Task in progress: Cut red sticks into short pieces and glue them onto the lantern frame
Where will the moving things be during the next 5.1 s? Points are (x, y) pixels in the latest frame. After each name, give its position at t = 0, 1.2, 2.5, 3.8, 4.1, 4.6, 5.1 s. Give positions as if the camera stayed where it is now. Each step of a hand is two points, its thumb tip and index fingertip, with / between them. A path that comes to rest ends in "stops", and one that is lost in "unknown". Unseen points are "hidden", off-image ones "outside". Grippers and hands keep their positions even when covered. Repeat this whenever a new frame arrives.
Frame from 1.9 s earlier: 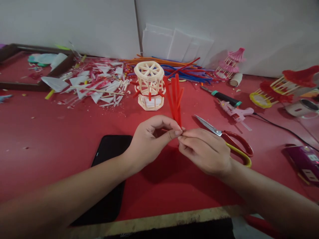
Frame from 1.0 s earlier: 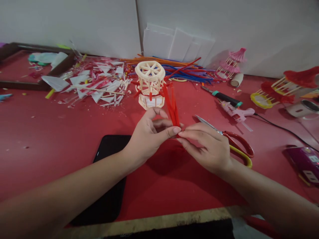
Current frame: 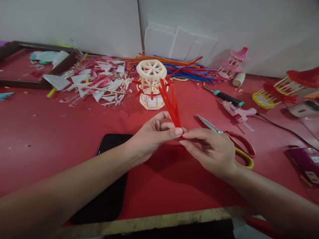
bunch of red sticks: (173, 111) (178, 112) (177, 110) (179, 116) stops
left hand: (187, 132)/(178, 121) (185, 131)/(185, 127) (182, 128)/(183, 122) (183, 130)/(174, 102) (185, 133)/(171, 105) (186, 134)/(182, 111) (186, 135)/(178, 112)
right hand: (183, 141)/(181, 139) (183, 140)/(178, 144) (181, 135)/(184, 144) (185, 141)/(181, 137) (187, 142)/(181, 138) (186, 144)/(181, 141) (185, 144)/(181, 143)

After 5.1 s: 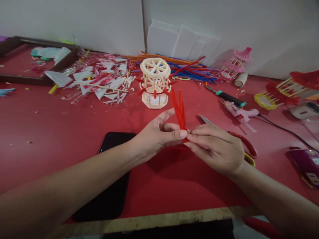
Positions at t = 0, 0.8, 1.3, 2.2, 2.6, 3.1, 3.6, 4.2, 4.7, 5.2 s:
bunch of red sticks: (180, 115) (174, 108) (177, 110) (181, 108) (187, 109) (185, 107) (183, 111) (186, 113) (190, 117) (192, 123)
scissors with red and yellow handles: (240, 139) (240, 139) (240, 139) (240, 139) (240, 139) (240, 139) (240, 139) (240, 139) (226, 138) (243, 160)
left hand: (190, 134)/(181, 111) (188, 128)/(173, 121) (190, 132)/(175, 123) (192, 134)/(175, 124) (192, 132)/(175, 128) (189, 131)/(191, 126) (190, 131)/(189, 121) (189, 133)/(191, 125) (189, 139)/(193, 132) (190, 145)/(194, 135)
right hand: (188, 143)/(184, 142) (194, 131)/(187, 136) (188, 138)/(186, 142) (184, 142)/(182, 143) (183, 141)/(188, 149) (185, 135)/(186, 142) (188, 140)/(183, 141) (193, 141)/(191, 142) (231, 147)/(240, 147) (240, 176)/(252, 176)

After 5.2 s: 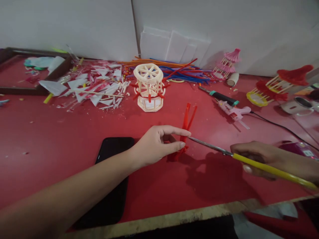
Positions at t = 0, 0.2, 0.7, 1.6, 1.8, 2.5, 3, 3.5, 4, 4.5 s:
bunch of red sticks: (187, 124) (188, 124) (188, 124) (191, 125) (191, 126) (190, 125) (190, 124) (180, 110) (178, 109) (177, 111)
scissors with red and yellow handles: (237, 157) (236, 158) (234, 156) (230, 155) (229, 156) (226, 156) (224, 156) (223, 137) (236, 141) (236, 141)
left hand: (187, 146)/(190, 136) (186, 146)/(189, 136) (188, 146)/(191, 136) (189, 150)/(194, 137) (189, 151)/(194, 138) (189, 150)/(193, 137) (188, 150)/(192, 136) (184, 141)/(185, 123) (185, 141)/(182, 121) (185, 140)/(182, 123)
right hand: (235, 172)/(247, 172) (235, 173)/(243, 171) (237, 171)/(240, 168) (235, 170)/(235, 167) (231, 172)/(239, 166) (228, 175)/(239, 166) (221, 171)/(235, 164) (221, 149)/(236, 144) (193, 149)/(193, 132) (181, 149)/(179, 137)

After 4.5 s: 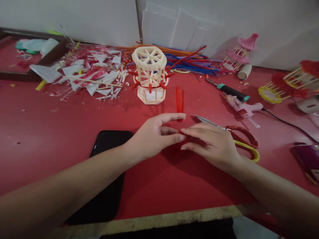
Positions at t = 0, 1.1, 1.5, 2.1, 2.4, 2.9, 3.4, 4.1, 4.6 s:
bunch of red sticks: (180, 104) (186, 107) (182, 106) (196, 116) (206, 122) (202, 132) (203, 127) (215, 151) (203, 124)
left hand: (188, 138)/(185, 118) (185, 125)/(190, 119) (187, 125)/(185, 119) (193, 137)/(193, 132) (199, 150)/(196, 144) (197, 165)/(185, 147) (189, 140)/(189, 138) (194, 140)/(191, 145) (193, 137)/(187, 143)
right hand: (183, 147)/(181, 134) (190, 132)/(193, 118) (188, 134)/(188, 125) (194, 133)/(187, 130) (199, 130)/(194, 132) (196, 143)/(192, 142) (190, 132)/(192, 137) (198, 141)/(193, 140) (212, 119)/(210, 117)

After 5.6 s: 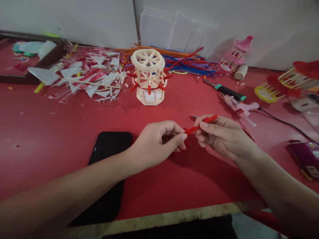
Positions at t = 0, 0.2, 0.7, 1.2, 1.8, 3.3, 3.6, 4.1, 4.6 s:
bunch of red sticks: (199, 125) (201, 129) (198, 127) (196, 121) (200, 126) (204, 120) (204, 120) (198, 124) (199, 124)
left hand: (188, 137)/(186, 141) (189, 139)/(185, 145) (182, 135)/(180, 140) (183, 132)/(180, 137) (185, 142)/(184, 146) (192, 136)/(187, 141) (187, 127)/(180, 137) (193, 146)/(190, 133) (195, 148)/(187, 136)
right hand: (200, 124)/(197, 126) (201, 128)/(200, 129) (204, 124)/(203, 124) (206, 119)/(203, 113) (189, 134)/(191, 138) (199, 122)/(196, 127) (200, 122)/(198, 126) (193, 127)/(191, 132) (193, 131)/(189, 134)

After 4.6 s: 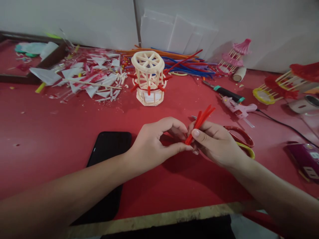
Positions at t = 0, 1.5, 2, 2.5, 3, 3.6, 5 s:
bunch of red sticks: (197, 125) (198, 123) (203, 121) (198, 129) (187, 125) (173, 112) (172, 113)
left hand: (193, 148)/(185, 136) (186, 144)/(193, 141) (188, 141)/(188, 139) (191, 148)/(181, 137) (191, 143)/(176, 133) (184, 130)/(168, 126) (180, 127)/(177, 124)
right hand: (192, 131)/(188, 135) (191, 131)/(189, 136) (190, 127)/(188, 134) (183, 141)/(187, 145) (205, 115)/(201, 112) (178, 135)/(175, 141) (180, 139)/(174, 139)

